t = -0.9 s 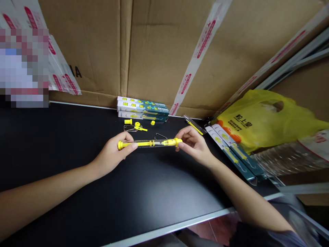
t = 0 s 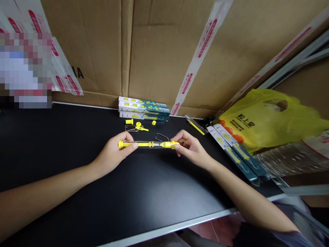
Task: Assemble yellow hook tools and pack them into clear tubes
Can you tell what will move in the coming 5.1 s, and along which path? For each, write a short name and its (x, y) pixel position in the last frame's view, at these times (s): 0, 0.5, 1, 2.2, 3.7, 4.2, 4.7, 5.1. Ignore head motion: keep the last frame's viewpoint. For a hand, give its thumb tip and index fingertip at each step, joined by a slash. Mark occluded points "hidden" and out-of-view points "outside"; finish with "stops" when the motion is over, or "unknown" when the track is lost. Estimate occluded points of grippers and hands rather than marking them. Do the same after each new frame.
clear tube with yellow hook tool and yellow end caps: (150, 145) (149, 145) (150, 144) (151, 147) (153, 142) (155, 145) (157, 143) (160, 127)
left hand: (137, 143)/(130, 147) (138, 145)/(131, 147) (138, 144)/(132, 147) (139, 146)/(132, 148) (140, 145)/(135, 144) (141, 152)/(141, 146) (144, 153)/(144, 148) (164, 140)/(164, 118)
right hand: (173, 146)/(174, 143) (170, 148)/(164, 139) (177, 144)/(178, 141) (176, 142)/(169, 141) (177, 146)/(176, 137) (177, 149)/(182, 139) (180, 141)/(180, 132) (170, 121)/(168, 114)

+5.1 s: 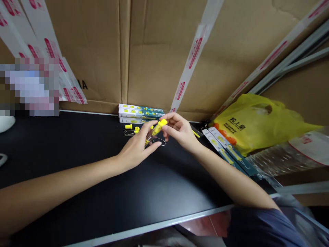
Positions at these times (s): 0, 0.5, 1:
clear tube with yellow hook tool and yellow end caps: (155, 132) (145, 125) (145, 127)
left hand: (158, 143)/(158, 124) (149, 132)/(145, 117) (151, 132)/(144, 113)
right hand: (162, 127)/(162, 121) (146, 123)/(148, 118) (148, 123)/(151, 120)

